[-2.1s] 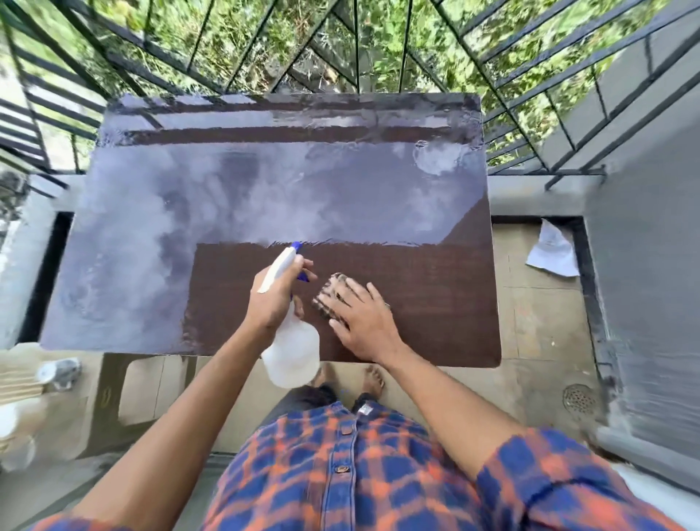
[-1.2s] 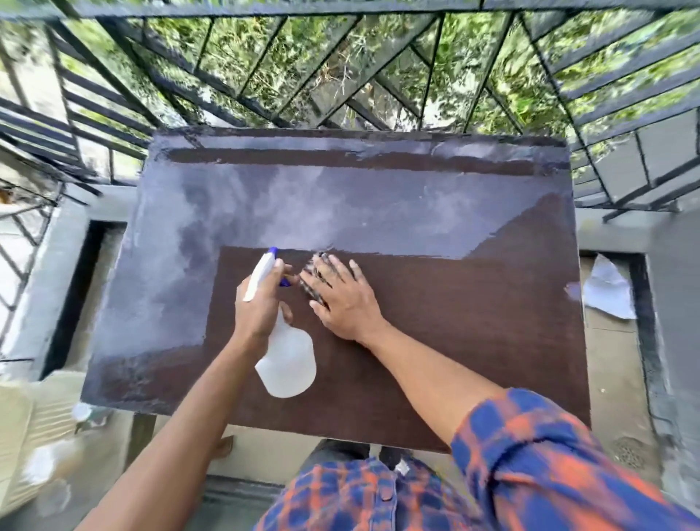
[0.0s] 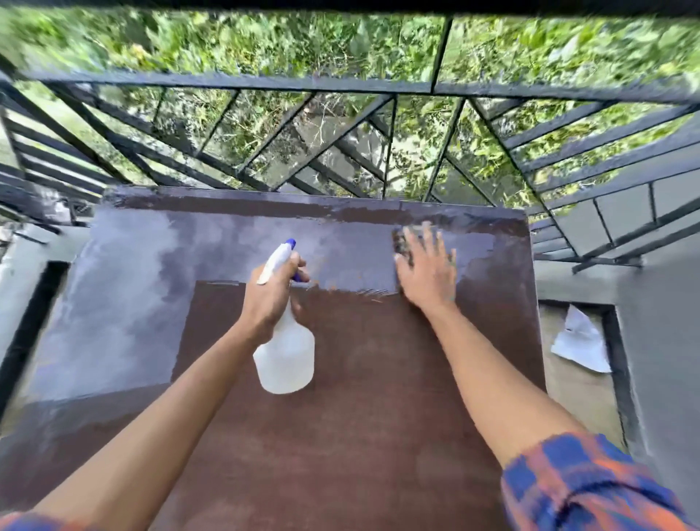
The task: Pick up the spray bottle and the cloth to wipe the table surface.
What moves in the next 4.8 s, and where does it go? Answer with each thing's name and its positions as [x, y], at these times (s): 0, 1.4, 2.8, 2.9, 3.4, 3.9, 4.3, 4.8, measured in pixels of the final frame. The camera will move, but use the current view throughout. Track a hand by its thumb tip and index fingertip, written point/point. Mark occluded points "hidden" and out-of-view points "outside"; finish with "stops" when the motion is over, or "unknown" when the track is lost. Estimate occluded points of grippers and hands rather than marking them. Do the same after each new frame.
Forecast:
white spray bottle with blue nozzle: [284, 335] [243, 274] [286, 296] [299, 299] [276, 327] [237, 375] [240, 412] [256, 456]
dark checkered cloth: [413, 245] [306, 209] [516, 229] [528, 252] [376, 251] [482, 312] [368, 352] [514, 406]
left hand: [292, 255]/[303, 270] [247, 195]/[259, 209] [302, 217]/[311, 233] [319, 220]/[327, 234] [292, 242]/[303, 258] [258, 292]/[269, 305] [268, 329]/[283, 320] [296, 372]/[305, 380]
right hand: [400, 260]/[409, 234] [286, 223]/[285, 196] [495, 241]/[515, 220] [510, 264]/[532, 247] [352, 268]/[365, 236] [461, 330]/[478, 305] [334, 370]/[351, 335] [484, 421]/[515, 393]

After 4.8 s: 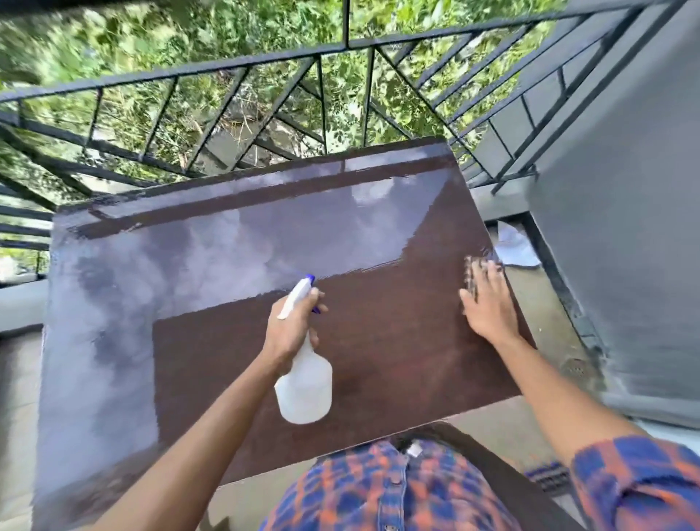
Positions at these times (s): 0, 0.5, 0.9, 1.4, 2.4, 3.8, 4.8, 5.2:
white spray bottle with blue nozzle: [303, 365] [322, 401] [349, 448] [395, 467] outside outside outside outside
dark checkered cloth: [480, 275] [386, 324] [429, 353] [532, 356] [350, 398] [70, 513] [66, 329] [53, 277]
left hand: [313, 289]/[322, 296] [320, 326]/[332, 333] [342, 367]/[351, 372] [395, 383]/[402, 386] [135, 503]/[155, 499] outside outside outside
right hand: [463, 295]/[478, 267] [375, 361]/[373, 325] [437, 389]/[422, 356] [515, 386]/[523, 355] [339, 438]/[350, 399] [102, 511]/[72, 512] [66, 356]/[52, 338] [66, 289]/[51, 277]

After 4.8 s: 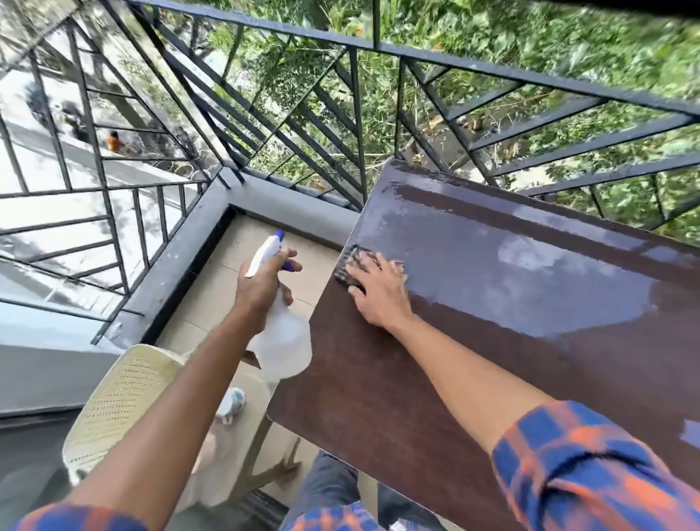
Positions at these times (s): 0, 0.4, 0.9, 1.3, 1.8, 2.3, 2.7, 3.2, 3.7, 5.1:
white spray bottle with blue nozzle: [279, 321] [289, 262] [310, 221] [325, 211] [327, 221] [332, 258] [344, 301] [390, 352] [437, 403] [463, 483]
dark checkered cloth: [362, 267] [366, 217] [364, 215] [426, 169] [423, 190] [579, 253] [419, 297] [416, 330] [654, 366] outside
left hand: [285, 249]/[293, 251] [303, 203]/[309, 201] [330, 170]/[337, 182] [349, 160]/[354, 171] [358, 170]/[364, 177] [369, 203]/[372, 215] [384, 245]/[389, 249] [434, 290]/[449, 292] [484, 339]/[489, 344] [532, 431]/[536, 434]
right hand: [352, 289]/[347, 267] [370, 232]/[363, 215] [370, 231]/[363, 218] [421, 180]/[422, 164] [414, 207]/[423, 182] [550, 261]/[578, 246] [417, 327]/[418, 299] [413, 366]/[408, 334] [616, 381]/[651, 359] outside

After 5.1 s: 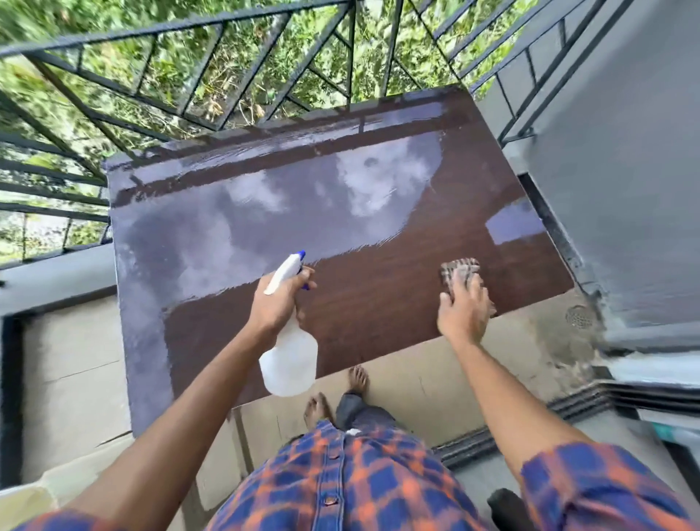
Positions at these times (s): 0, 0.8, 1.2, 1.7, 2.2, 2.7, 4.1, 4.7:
white spray bottle with blue nozzle: [290, 339] [381, 269] [398, 242] [367, 210] [331, 179] [308, 169] [267, 177] [310, 193]
dark checkered cloth: [462, 277] [508, 204] [438, 223] [396, 159] [460, 107] [303, 137] [257, 134] [371, 145]
left hand: [304, 272]/[312, 272] [385, 209]/[380, 202] [399, 181]/[391, 186] [362, 155]/[365, 161] [319, 126]/[325, 131] [297, 113]/[302, 127] [248, 124]/[255, 128] [298, 141]/[305, 138]
right hand: [444, 299]/[457, 275] [493, 222]/[501, 204] [450, 244]/[440, 228] [395, 183]/[391, 162] [454, 122]/[460, 106] [315, 160]/[300, 147] [273, 156]/[249, 135] [367, 171]/[370, 143]

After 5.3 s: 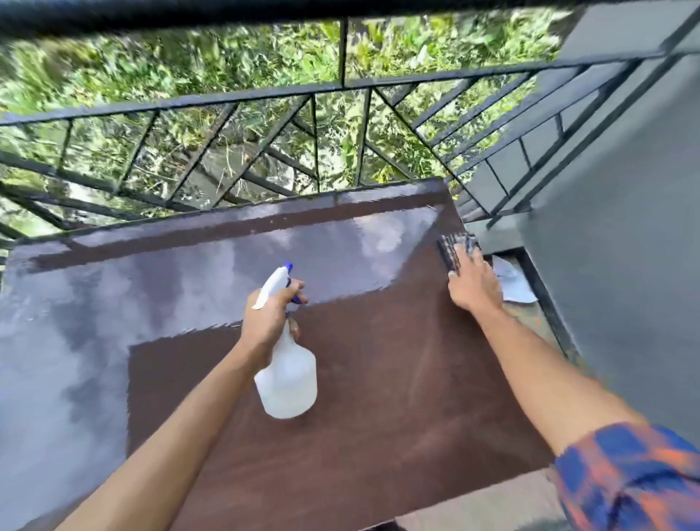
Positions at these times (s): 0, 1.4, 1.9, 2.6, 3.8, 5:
white spray bottle with blue nozzle: [285, 356] outside outside outside outside outside
dark checkered cloth: [458, 252] [490, 439] [441, 374] outside outside [56, 413]
left hand: [297, 286]/[304, 283] [311, 469]/[321, 469] [265, 512]/[275, 506] outside outside outside
right hand: [452, 274]/[462, 247] [477, 477]/[485, 443] [437, 409]/[440, 377] outside outside [92, 416]/[65, 416]

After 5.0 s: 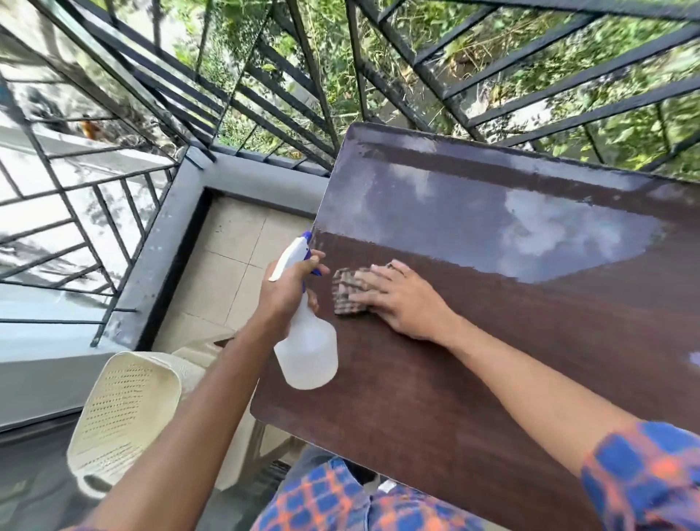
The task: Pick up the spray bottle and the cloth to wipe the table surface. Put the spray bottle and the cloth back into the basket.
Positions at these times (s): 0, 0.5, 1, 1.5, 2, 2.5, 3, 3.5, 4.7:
white spray bottle with blue nozzle: [304, 326] [307, 366] [262, 412] [228, 463] [191, 501] [124, 524] [62, 466] [124, 429] [123, 436]
dark checkered cloth: [353, 290] [533, 231] [313, 383] [399, 433] [258, 415] [200, 451] [128, 398] [154, 386] [163, 386]
left hand: [316, 263]/[321, 261] [322, 303]/[332, 300] [287, 348]/[298, 344] [249, 401]/[259, 397] [184, 434]/[185, 424] [86, 481]/[82, 477] [50, 432]/[37, 435] [132, 427]/[97, 422] [210, 452]/[176, 442]
right hand: [377, 307]/[358, 296] [517, 254]/[532, 230] [325, 426]/[313, 400] [380, 468]/[394, 434] [290, 436]/[263, 425] [213, 464]/[194, 459] [124, 408]/[127, 404] [167, 403]/[169, 390] [211, 415]/[215, 384]

